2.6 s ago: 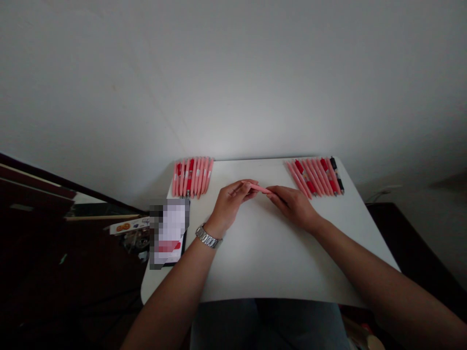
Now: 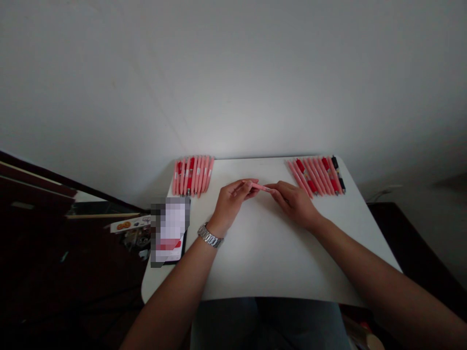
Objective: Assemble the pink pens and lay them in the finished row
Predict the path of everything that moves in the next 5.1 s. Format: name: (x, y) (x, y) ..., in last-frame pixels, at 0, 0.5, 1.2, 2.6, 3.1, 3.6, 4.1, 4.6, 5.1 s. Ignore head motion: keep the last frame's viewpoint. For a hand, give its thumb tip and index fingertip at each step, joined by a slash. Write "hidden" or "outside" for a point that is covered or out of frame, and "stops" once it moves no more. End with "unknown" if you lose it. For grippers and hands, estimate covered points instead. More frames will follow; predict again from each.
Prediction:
pink pen tip section: (255, 186) (255, 186) (254, 182) (255, 186) (254, 185) (254, 185) (252, 183) (249, 181) (245, 178)
left hand: (252, 183)/(259, 182) (253, 184)/(259, 182) (254, 186)/(258, 178) (258, 189)/(260, 186) (259, 189)/(259, 186) (257, 188)/(258, 186) (255, 186)/(254, 185) (251, 183)/(251, 183) (245, 179)/(245, 180)

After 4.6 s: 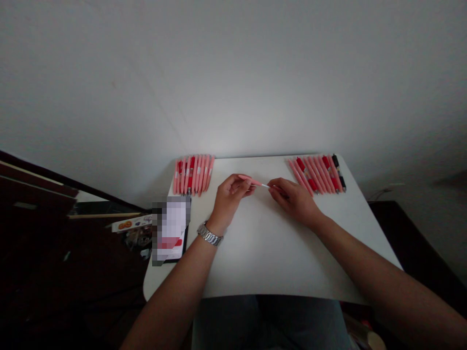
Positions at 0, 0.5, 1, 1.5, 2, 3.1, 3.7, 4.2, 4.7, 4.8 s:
pink pen tip section: (250, 179) (245, 176) (236, 176) (236, 175) (235, 181) stops
small metal spring: hidden hidden (258, 182) (259, 181) (259, 180) (259, 181) (258, 182) (255, 187) (249, 181) (243, 181)
left hand: (251, 181)/(251, 181) (245, 178)/(245, 179) (238, 175)/(237, 174) (238, 181)/(234, 177) (237, 183)/(234, 185) (240, 181)/(234, 182) (247, 184)/(247, 178) (254, 189)/(256, 186) (251, 185)/(251, 182) (248, 182)/(246, 179)

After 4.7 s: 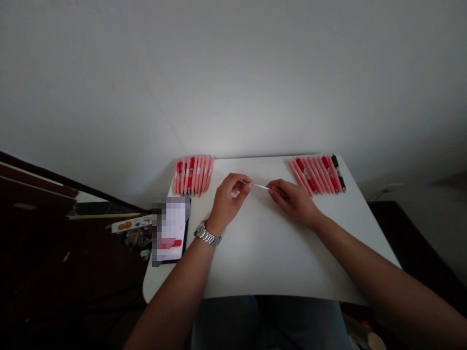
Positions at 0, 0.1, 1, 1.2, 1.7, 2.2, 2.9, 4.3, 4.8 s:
white ink refill: (263, 188) (265, 187) (265, 186) (265, 186) (264, 186) (265, 186) (265, 187) (259, 191) (254, 185)
small metal spring: (249, 182) (243, 181) (229, 181) (229, 182) (232, 182) stops
left hand: (251, 185)/(251, 183) (247, 182)/(246, 180) (233, 180)/(233, 181) (233, 183)/(233, 183) (232, 182)/(233, 180) (233, 185)/(235, 182) (229, 182)/(234, 181) (261, 194)/(261, 191) (256, 189)/(254, 186)

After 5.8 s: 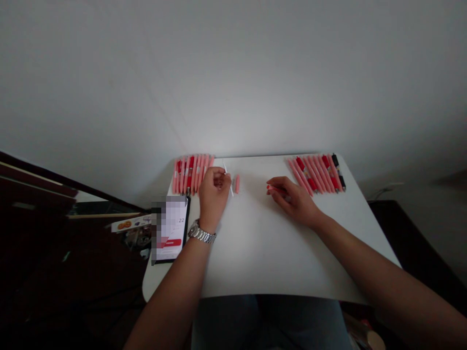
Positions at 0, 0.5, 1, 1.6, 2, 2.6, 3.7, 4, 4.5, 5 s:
left hand: (229, 175)/(225, 173) (231, 181)/(228, 181) (230, 182)/(228, 182) (230, 182)/(230, 182) (228, 181)/(230, 183) (240, 181)/(241, 179) (258, 193)/(260, 191) (250, 186)/(253, 184) (248, 185)/(251, 182) (230, 180)/(236, 176)
right hand: (272, 194)/(269, 186) (271, 194)/(268, 186) (271, 194)/(267, 186) (271, 195)/(267, 187) (270, 195)/(267, 186) (269, 195)/(271, 190) (268, 197)/(265, 188) (272, 189)/(270, 181) (275, 185)/(271, 182) (275, 185)/(271, 182)

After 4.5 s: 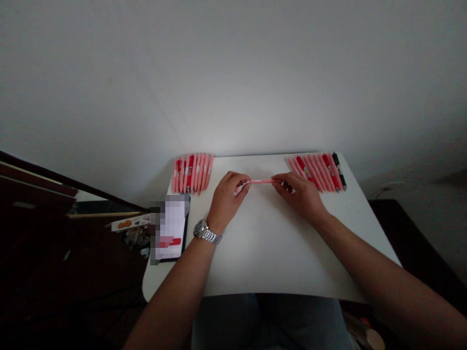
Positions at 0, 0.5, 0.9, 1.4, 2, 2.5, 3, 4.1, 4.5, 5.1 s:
small pink pen plunger: hidden hidden (248, 182) (244, 186) (253, 201) (265, 207) (262, 201) (255, 193) (246, 186) (246, 186)
left hand: (249, 184)/(252, 181) (231, 180)/(236, 175) (233, 182)/(237, 177) (234, 182)/(238, 178) (249, 196)/(247, 192) (263, 209)/(267, 204) (256, 199)/(257, 197) (252, 194)/(250, 193) (245, 188)/(243, 191) (244, 188)/(246, 183)

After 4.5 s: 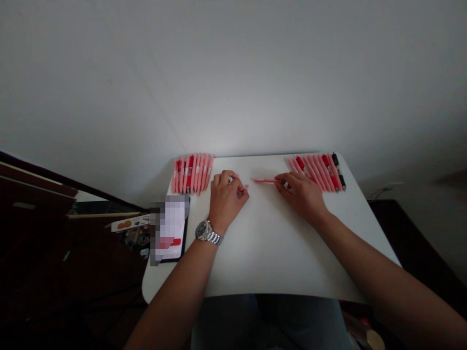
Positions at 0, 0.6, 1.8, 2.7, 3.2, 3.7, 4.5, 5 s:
left hand: (245, 189)/(243, 191) (244, 188)/(246, 183) (244, 190)/(247, 185) (245, 189)/(246, 185) (245, 189)/(246, 186) (245, 189)/(246, 185) (244, 187)/(246, 185) (239, 183)/(243, 179)

